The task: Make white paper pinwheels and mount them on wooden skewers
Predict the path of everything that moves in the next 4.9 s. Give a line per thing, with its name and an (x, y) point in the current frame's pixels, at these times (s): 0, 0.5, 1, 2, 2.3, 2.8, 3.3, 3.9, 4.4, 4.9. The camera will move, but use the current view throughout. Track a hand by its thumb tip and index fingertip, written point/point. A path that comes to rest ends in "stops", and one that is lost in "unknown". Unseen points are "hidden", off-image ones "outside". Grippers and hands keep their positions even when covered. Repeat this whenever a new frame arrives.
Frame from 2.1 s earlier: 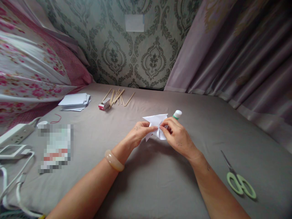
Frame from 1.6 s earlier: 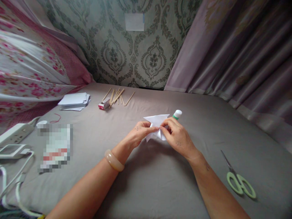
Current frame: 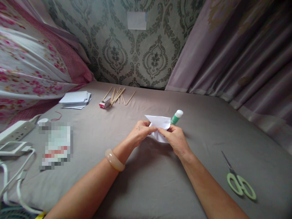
white paper pinwheel: (158, 127) (161, 124) (166, 120) (160, 123) (159, 122) (151, 119) (152, 120) (156, 122) stops
green and white glue stick: (176, 118) (176, 118) (176, 118) (176, 118) (176, 118) (175, 119) (168, 124) (166, 126) stops
left hand: (159, 129)/(159, 130) (154, 114)/(155, 122) (155, 128)/(158, 123) (160, 125)/(159, 126) (159, 126)/(157, 126) (151, 121)/(149, 122) (153, 122)/(152, 124) (157, 125)/(158, 126) stops
right hand: (157, 127)/(158, 127) (162, 124)/(161, 123) (167, 121)/(167, 122) (161, 124)/(161, 124) (159, 125)/(159, 124) (173, 122)/(183, 116) (172, 128)/(167, 120) (170, 130)/(161, 124) (166, 129)/(165, 125) (166, 131)/(161, 125)

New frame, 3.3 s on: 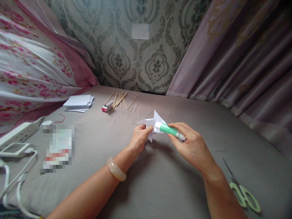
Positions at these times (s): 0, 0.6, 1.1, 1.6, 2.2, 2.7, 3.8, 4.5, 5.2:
white paper pinwheel: (153, 125) (156, 127) (157, 126) (157, 128) (158, 128) (157, 127) (155, 126) (160, 129) (161, 131)
green and white glue stick: (169, 130) (167, 132) (167, 132) (167, 133) (170, 132) (187, 117) (186, 124) stops
left hand: (154, 127)/(153, 128) (158, 130)/(159, 131) (156, 132)/(158, 133) (158, 131)/(158, 132) (156, 133)/(158, 132) (157, 130)/(155, 128) (155, 129)/(153, 127) (160, 133)/(160, 131) (163, 136)/(163, 135)
right hand: (172, 134)/(168, 126) (171, 136)/(162, 129) (166, 135)/(166, 130) (167, 136)/(162, 130) (169, 133)/(169, 130) (194, 117)/(189, 118) (179, 127)/(182, 128) (167, 127)/(170, 124) (163, 131)/(167, 125)

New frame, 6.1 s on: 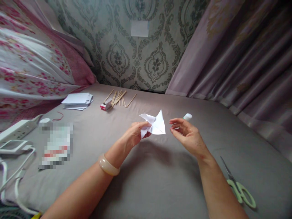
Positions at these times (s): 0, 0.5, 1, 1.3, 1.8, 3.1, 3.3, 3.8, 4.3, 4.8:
white paper pinwheel: (153, 124) (154, 128) (158, 129) (159, 130) (160, 130) (159, 128) (157, 126) (157, 125) (138, 114) (70, 101)
left hand: (151, 126)/(151, 125) (153, 130)/(152, 128) (157, 132)/(157, 133) (160, 132)/(160, 134) (162, 132)/(161, 135) (159, 130)/(159, 131) (158, 128)/(157, 128) (157, 129)/(157, 130) (137, 116)/(136, 118) (74, 105)/(69, 106)
right hand: (171, 129)/(171, 123) (165, 134)/(162, 133) (164, 132)/(162, 132) (163, 131)/(162, 132) (164, 131)/(161, 132) (170, 124)/(169, 122) (166, 122)/(163, 125) (157, 126)/(157, 128) (148, 124)/(149, 121) (101, 103)/(107, 104)

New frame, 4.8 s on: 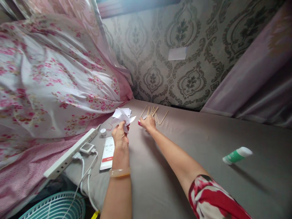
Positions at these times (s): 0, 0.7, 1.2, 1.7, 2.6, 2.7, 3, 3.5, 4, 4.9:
white paper pinwheel: (124, 118) (122, 120) (123, 121) (123, 121) (184, 139) (189, 142) (190, 141) (188, 139) (189, 139) (193, 139)
small metal thumbtack: hidden hidden hidden hidden (208, 142) (205, 145) (199, 145) (192, 146) (193, 144) (195, 144)
left hand: (126, 121)/(123, 122) (123, 122)/(121, 122) (125, 122)/(123, 123) (126, 122)/(124, 123) (184, 142)/(183, 143) (190, 145)/(188, 147) (192, 145)/(191, 147) (191, 144)/(190, 147) (193, 145)/(192, 147) (197, 145)/(196, 148)
right hand: (140, 118)/(144, 119) (141, 118)/(142, 116) (139, 119)/(138, 119) (135, 123)/(137, 121) (210, 143)/(205, 140) (208, 145)/(203, 142) (198, 147)/(194, 143) (194, 149)/(190, 147) (196, 146)/(192, 146) (198, 145)/(195, 146)

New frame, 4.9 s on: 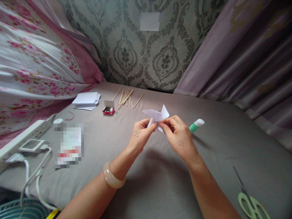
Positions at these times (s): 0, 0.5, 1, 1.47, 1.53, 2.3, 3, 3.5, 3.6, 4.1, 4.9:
left hand: (160, 124)/(160, 126) (160, 124)/(162, 125) (158, 125)/(161, 126) (160, 125)/(161, 124) (160, 125)/(161, 124) (158, 123)/(161, 123) (156, 125)/(159, 124) (155, 126)/(159, 126) (155, 127)/(159, 127) (156, 128)/(159, 127) (156, 125)/(160, 125)

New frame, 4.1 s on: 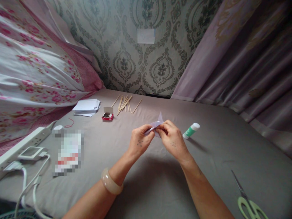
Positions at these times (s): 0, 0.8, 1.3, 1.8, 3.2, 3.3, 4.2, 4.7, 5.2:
white paper pinwheel: (156, 125) (155, 122) (158, 124) (158, 127) (161, 128) (161, 128) (167, 123) (173, 122) (175, 120)
wooden skewer: (137, 106) (137, 106) (137, 106) (137, 106) (139, 104) (140, 103) (139, 104) (130, 124) (148, 139)
left hand: (153, 132)/(157, 131) (154, 130)/(157, 130) (155, 128)/(156, 127) (154, 129)/(155, 128) (132, 113)/(134, 113) (133, 111)/(135, 112) (144, 117)/(143, 117) (144, 128)/(149, 121) (153, 142)/(153, 118)
right hand: (157, 128)/(156, 132) (157, 127)/(157, 128) (156, 129)/(155, 126) (157, 129)/(157, 129) (160, 128)/(159, 129) (160, 128)/(159, 129) (165, 125)/(164, 124) (172, 123)/(171, 121) (175, 123)/(173, 121)

